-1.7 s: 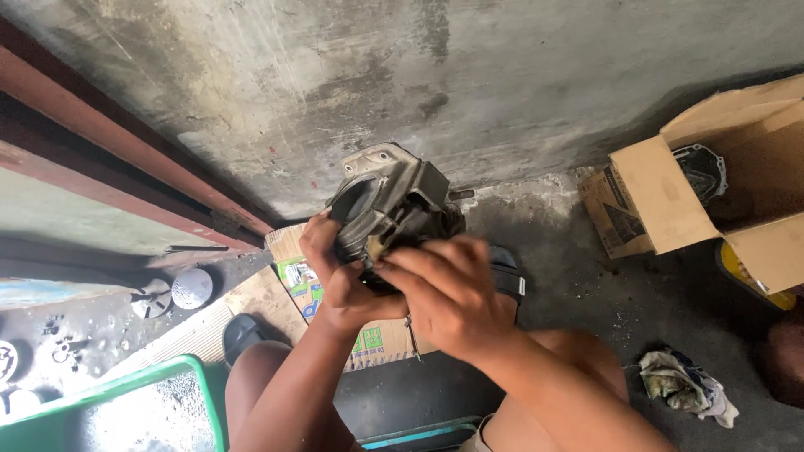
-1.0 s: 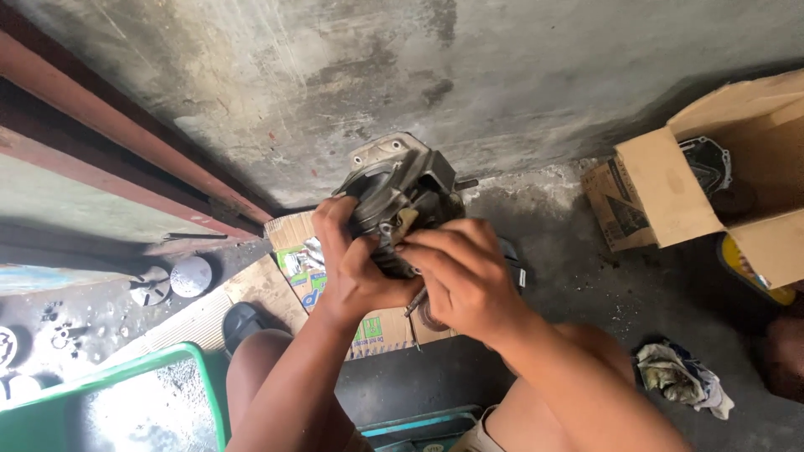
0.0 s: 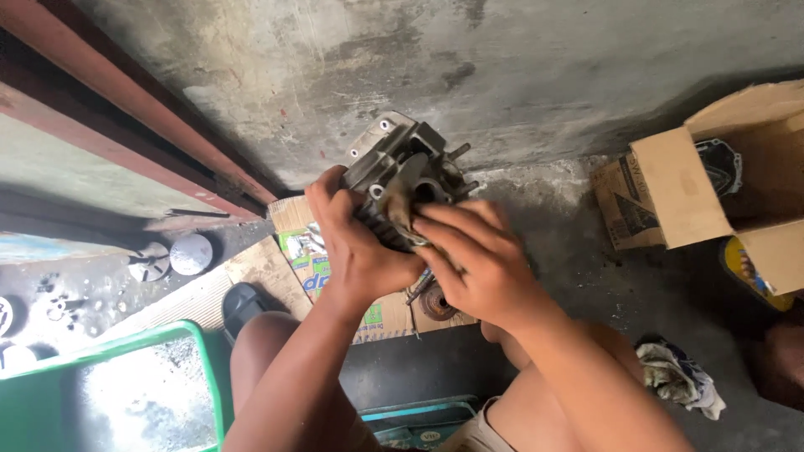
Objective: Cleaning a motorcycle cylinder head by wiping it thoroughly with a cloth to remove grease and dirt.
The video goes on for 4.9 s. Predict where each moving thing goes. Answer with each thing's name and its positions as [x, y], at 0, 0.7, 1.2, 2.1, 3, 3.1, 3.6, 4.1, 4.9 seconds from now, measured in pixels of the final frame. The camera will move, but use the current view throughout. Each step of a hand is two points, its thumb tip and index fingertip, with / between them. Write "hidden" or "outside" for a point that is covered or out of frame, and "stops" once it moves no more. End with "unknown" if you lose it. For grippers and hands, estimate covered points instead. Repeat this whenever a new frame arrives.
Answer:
gray metal cylinder head: [404, 182] [382, 184] [371, 181] [410, 212] [415, 224] [418, 212] [382, 204] [366, 191] [366, 191]
small greasy tan cloth: [402, 207] [448, 206] [479, 190] [417, 166] [427, 170] [462, 154] [391, 191] [387, 179] [374, 193]
left hand: [412, 220]/[358, 206] [412, 237]/[322, 205] [402, 233]/[286, 187] [392, 189]/[418, 194] [397, 193]/[414, 191] [386, 186]/[407, 184] [373, 179]/[334, 178] [342, 162]/[303, 174] [332, 187]/[308, 185]
right hand: [422, 242]/[413, 225] [486, 213]/[477, 207] [498, 211]/[493, 199] [434, 195]/[418, 171] [434, 175]/[432, 172] [476, 177]/[481, 171] [395, 217]/[397, 192] [401, 204]/[398, 209] [382, 221]/[361, 220]

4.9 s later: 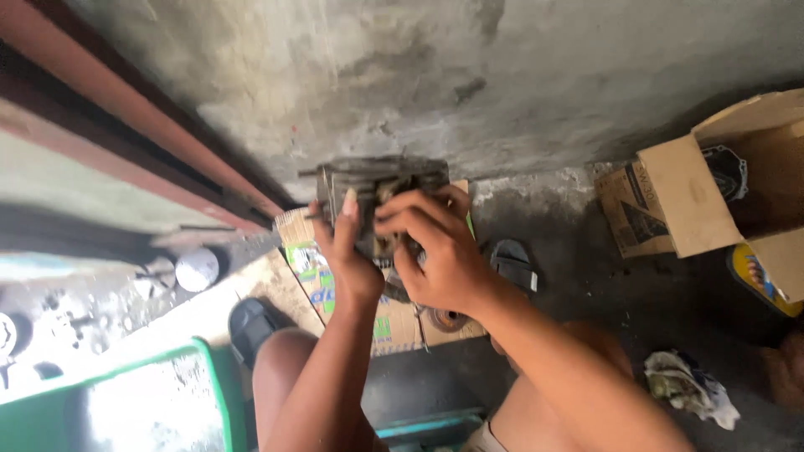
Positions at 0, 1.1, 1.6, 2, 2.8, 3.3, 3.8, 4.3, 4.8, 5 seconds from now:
gray metal cylinder head: [377, 203] [393, 208] [408, 215] [416, 228] [415, 217] [405, 220] [417, 222] [384, 203] [373, 195] [373, 196]
small greasy tan cloth: [389, 207] [430, 175] [445, 186] [435, 196] [490, 168] [438, 192] [460, 203] [424, 218] [454, 206] [410, 232]
left hand: [345, 201]/[318, 198] [360, 179]/[354, 180] [388, 190]/[348, 195] [400, 198]/[373, 207] [379, 183]/[395, 196] [381, 181]/[366, 193] [387, 188]/[396, 194] [336, 173]/[373, 176] [317, 175]/[360, 177] [322, 170]/[368, 170]
right hand: [398, 236]/[377, 235] [444, 182]/[414, 192] [440, 185]/[429, 162] [437, 186]/[412, 166] [482, 156]/[464, 141] [437, 188]/[422, 156] [466, 194]/[441, 159] [428, 220]/[415, 174] [448, 195]/[436, 169] [410, 230]/[393, 205]

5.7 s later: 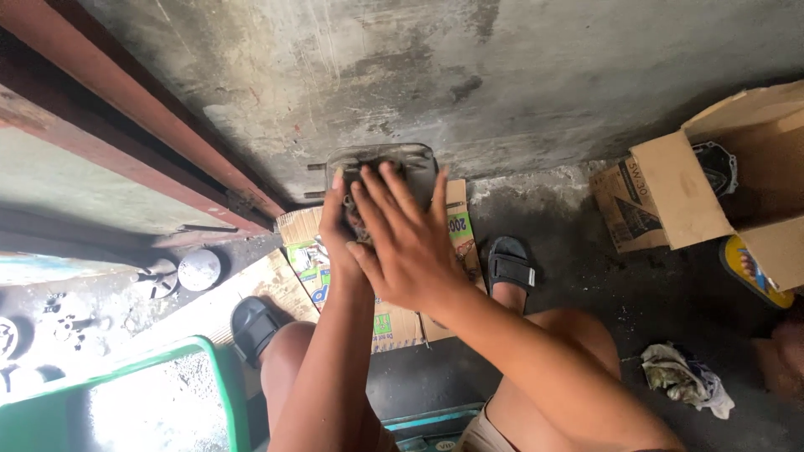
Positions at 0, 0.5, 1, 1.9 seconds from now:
gray metal cylinder head: [381, 182] [355, 180] [361, 185] [365, 186]
small greasy tan cloth: [361, 216] [405, 200] [389, 217] [420, 199]
left hand: [339, 184]/[362, 172] [294, 172]/[359, 150] [288, 191]/[349, 158] [308, 192]/[380, 161]
right hand: [352, 240]/[352, 185] [428, 199]/[412, 191] [390, 236]/[376, 227] [416, 215]/[417, 196]

